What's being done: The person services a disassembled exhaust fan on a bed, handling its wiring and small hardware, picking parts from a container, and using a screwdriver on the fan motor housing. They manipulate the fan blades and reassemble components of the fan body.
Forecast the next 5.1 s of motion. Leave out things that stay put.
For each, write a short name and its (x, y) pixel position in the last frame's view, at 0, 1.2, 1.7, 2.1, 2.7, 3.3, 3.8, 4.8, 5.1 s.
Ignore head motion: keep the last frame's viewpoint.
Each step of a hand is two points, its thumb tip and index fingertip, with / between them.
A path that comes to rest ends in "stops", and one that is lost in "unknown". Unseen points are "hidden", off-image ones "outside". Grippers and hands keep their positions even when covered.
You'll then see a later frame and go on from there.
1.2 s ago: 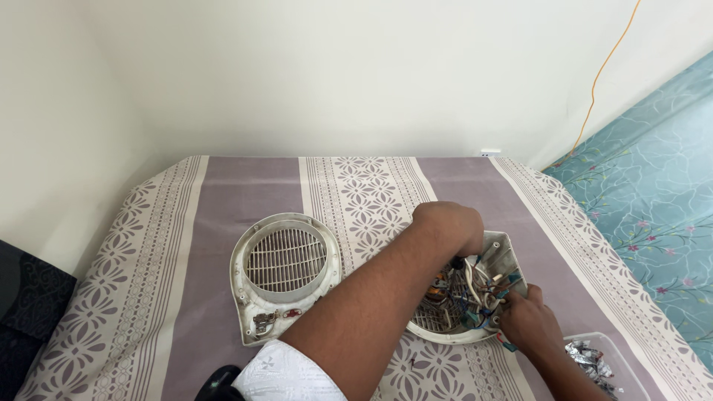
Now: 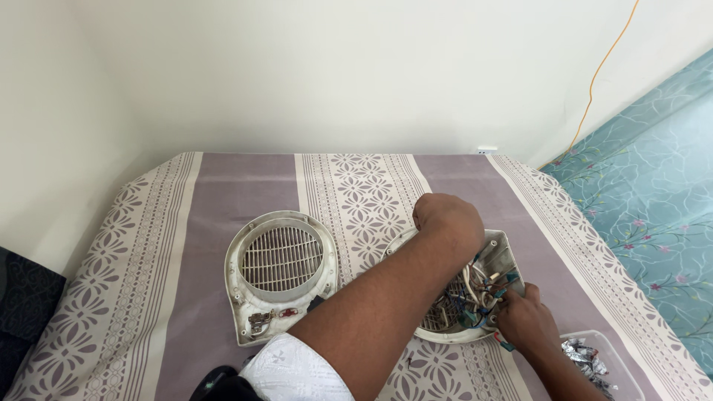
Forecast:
bundle of fan wires with teal tape: (483, 294) (469, 287) (460, 298) (462, 299) (461, 304) (465, 311) (468, 312) (468, 312) (463, 315)
left hand: (461, 246)/(452, 236) (457, 255)/(447, 243) (510, 237)/(462, 244) (525, 243)/(470, 246) (531, 258)/(474, 251) (540, 261)/(485, 252) (552, 266)/(492, 259) (547, 266)/(488, 261) (549, 266)/(494, 258)
right hand: (508, 308)/(505, 293) (451, 281)/(462, 258) (457, 263)/(465, 253) (469, 263)/(469, 253) (463, 265)/(468, 246) (467, 268)/(475, 258) (477, 273)/(475, 274) (470, 277)/(471, 260) (466, 276)/(479, 262)

